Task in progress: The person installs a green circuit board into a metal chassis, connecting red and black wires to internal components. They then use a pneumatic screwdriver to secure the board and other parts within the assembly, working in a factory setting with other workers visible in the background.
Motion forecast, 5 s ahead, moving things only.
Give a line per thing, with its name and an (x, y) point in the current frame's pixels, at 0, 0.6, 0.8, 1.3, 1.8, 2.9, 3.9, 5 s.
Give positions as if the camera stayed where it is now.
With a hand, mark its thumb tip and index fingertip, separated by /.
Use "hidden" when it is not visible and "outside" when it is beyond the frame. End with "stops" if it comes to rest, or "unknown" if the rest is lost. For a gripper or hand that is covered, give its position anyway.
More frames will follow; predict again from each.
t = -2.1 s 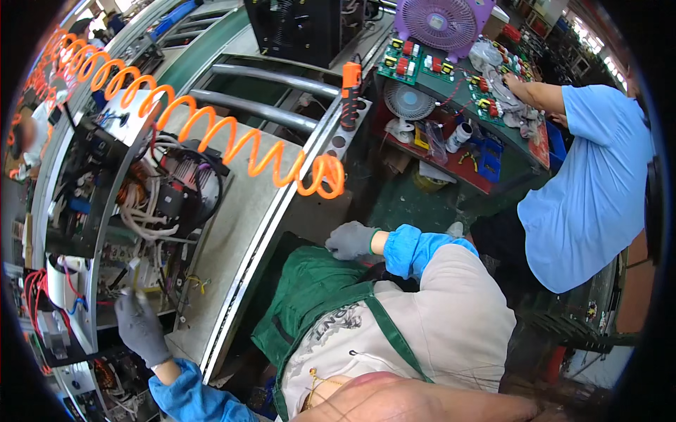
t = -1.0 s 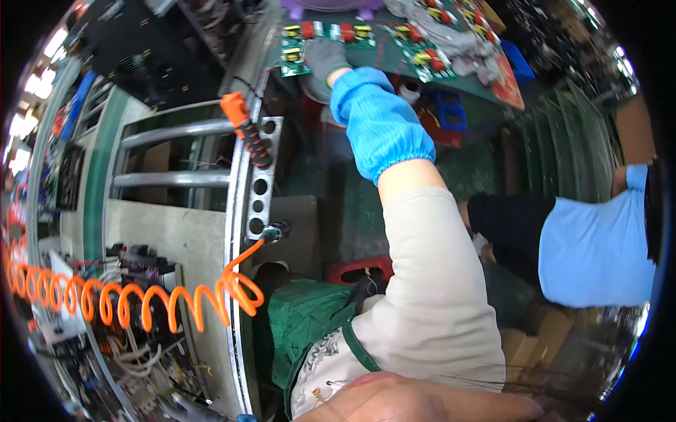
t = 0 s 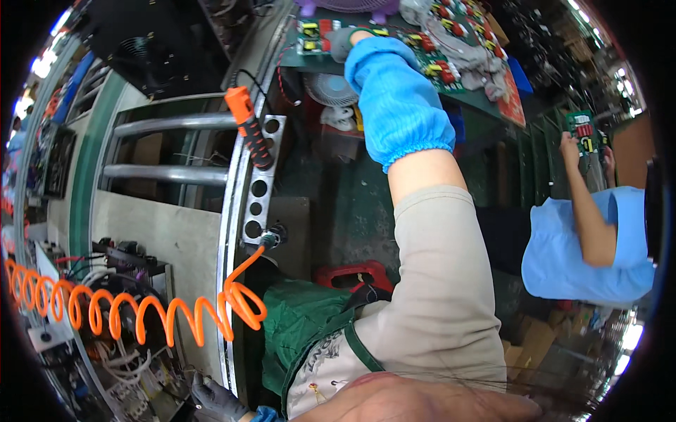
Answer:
green circuit board with twisted red lead: (316, 37) (315, 42) (311, 48) (309, 57) (285, 41) outside (158, 408) (138, 400)
left hand: (203, 376)/(195, 373) (218, 391)/(211, 385) (219, 390)/(213, 385) (231, 399)/(225, 395) (221, 395)/(214, 390) outside (174, 416)/(154, 413) (151, 400)/(133, 399)
right hand: (342, 56)/(329, 39) (333, 58)/(326, 39) (327, 65)/(325, 44) (324, 75)/(322, 52) (304, 57)/(286, 40) (158, 377)/(146, 372) (133, 376)/(131, 374) (126, 398)/(118, 383)

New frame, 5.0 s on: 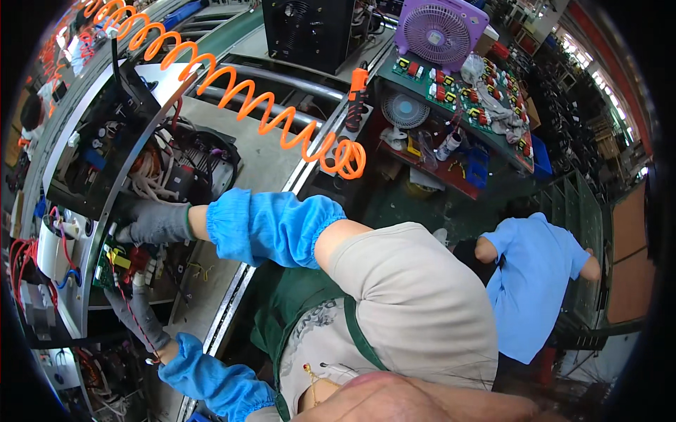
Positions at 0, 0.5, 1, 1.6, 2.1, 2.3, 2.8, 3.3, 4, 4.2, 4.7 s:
green circuit board with twisted red lead: (122, 262) (128, 266) (131, 270) (130, 281) (121, 284) (115, 280) (116, 262) stops
left hand: (136, 273)/(110, 267) (124, 280)/(117, 274) (135, 290)/(124, 279) (120, 274)/(113, 261) (116, 284)/(117, 274) (118, 301)/(109, 295) (131, 252)/(147, 255) (130, 249)/(134, 251) (162, 229)/(160, 224) (157, 241)/(159, 237) (162, 272)/(153, 269)
right hand: (119, 237)/(117, 226) (129, 219)/(125, 227) (130, 221)/(135, 218) (130, 232)/(128, 228) (126, 226)/(124, 219) (125, 216)/(122, 205) (151, 217)/(145, 205) (173, 227)/(174, 224) (157, 199)/(146, 187) (156, 200)/(141, 195) (166, 211)/(166, 210)

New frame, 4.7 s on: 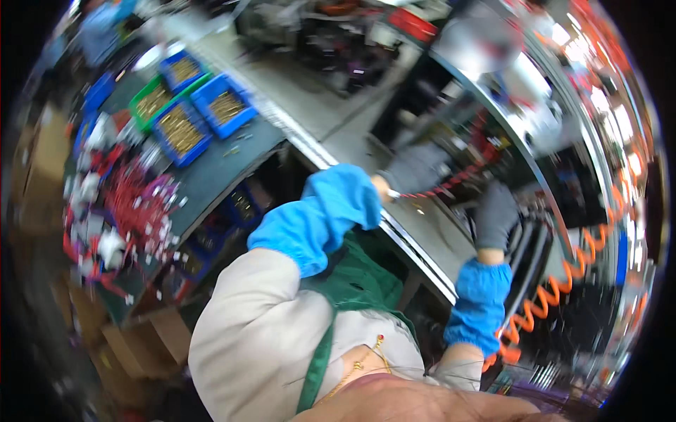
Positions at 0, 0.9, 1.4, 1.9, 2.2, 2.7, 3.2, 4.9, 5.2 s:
black ring sensor with thin red twisted lead: hidden hidden (28, 141) (209, 184) (345, 215) (409, 218) (497, 203) (480, 213) (488, 226)
left hand: (447, 170)/(448, 159) (157, 163)/(149, 161) (36, 118)/(31, 125) unknown
right hand: (487, 192)/(487, 191) (485, 188)/(489, 178) (473, 212)/(474, 202) (440, 221)/(437, 210) (344, 244)/(344, 213) (421, 231)/(413, 229) (495, 218)/(485, 216) (490, 261)/(493, 257) (494, 242)/(497, 233)

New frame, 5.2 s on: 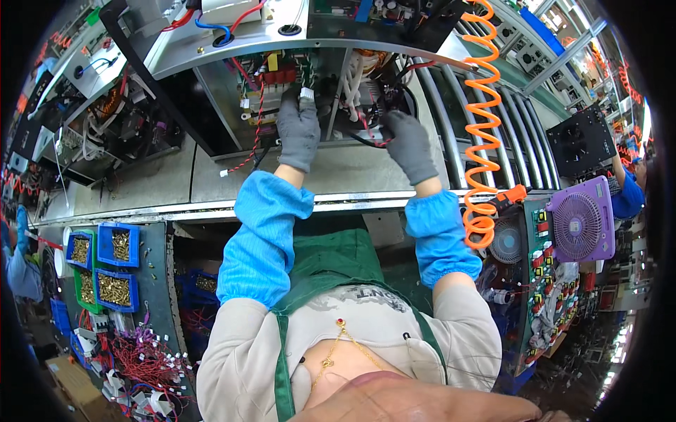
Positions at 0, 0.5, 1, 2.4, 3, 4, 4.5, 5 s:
left hand: (310, 95)/(306, 89) (309, 96)/(314, 95) (321, 110)/(317, 104) (289, 147)/(285, 141) (274, 127)/(272, 120) (246, 147)/(241, 136) (244, 140)/(239, 134) (249, 145)/(247, 136)
right hand: (390, 131)/(385, 120) (403, 153)/(399, 123) (443, 231)/(451, 222) (317, 129)/(309, 121) (300, 119)/(301, 116) (284, 135)/(279, 130) (278, 134)/(280, 128) (281, 139)/(285, 137)

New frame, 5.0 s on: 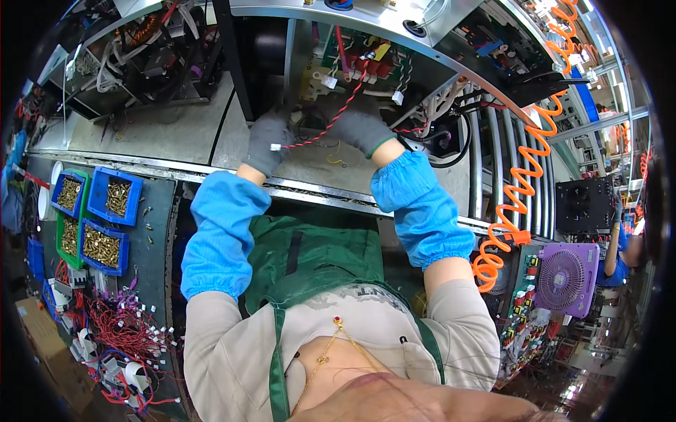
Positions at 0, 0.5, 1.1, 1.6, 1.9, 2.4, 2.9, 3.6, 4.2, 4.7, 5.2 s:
left hand: (291, 119)/(290, 109) (291, 112)/(294, 100) (329, 95)/(335, 89) (366, 161)/(380, 155) (376, 152)/(391, 145) (330, 96)/(329, 91) (324, 94)/(322, 85) (232, 190)/(227, 174) (103, 307)/(103, 316) (117, 346)/(111, 340) (84, 335)/(84, 334)
right hand: (328, 123)/(331, 121) (325, 117)/(329, 114) (359, 111)/(357, 96) (366, 140)/(358, 124) (364, 131)/(373, 111) (365, 119)/(369, 102) (355, 138)/(352, 115) (462, 79)/(482, 59) (460, 74)/(486, 58) (461, 71)/(488, 56) (454, 71)/(478, 54)

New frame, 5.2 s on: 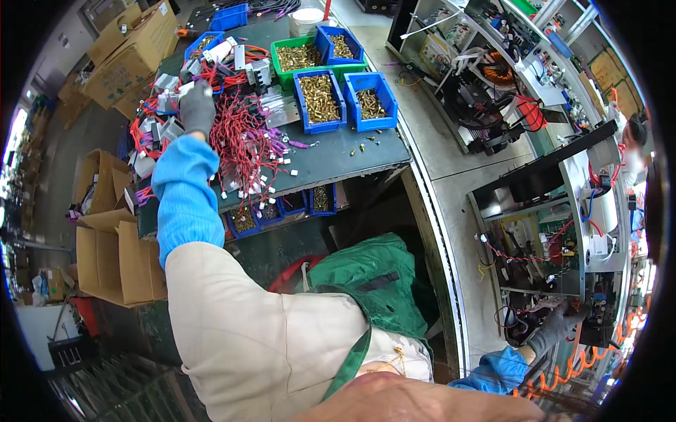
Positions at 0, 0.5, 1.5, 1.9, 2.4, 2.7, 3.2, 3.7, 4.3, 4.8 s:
red wire with purple terminal: hidden hidden (542, 387) (543, 315) (557, 336) (545, 352) (557, 316) (548, 322) (585, 357) (585, 357)
left hand: (208, 87)/(206, 86) (539, 37)/(533, 35) (574, 307)/(586, 301) (582, 331)/(595, 327) (592, 313)/(591, 310) (596, 312)/(592, 310) (566, 320)/(570, 315) (556, 317)/(556, 312) (512, 285)/(516, 279) (495, 288)/(514, 279)
right hand: (569, 301)/(585, 305) (560, 307)/(575, 296) (564, 363)/(569, 362) (569, 331)/(580, 324) (590, 338)/(599, 331) (587, 334)/(596, 327) (582, 322)/(587, 321) (579, 334)/(584, 331) (532, 308)/(529, 312) (534, 307)/(536, 313)

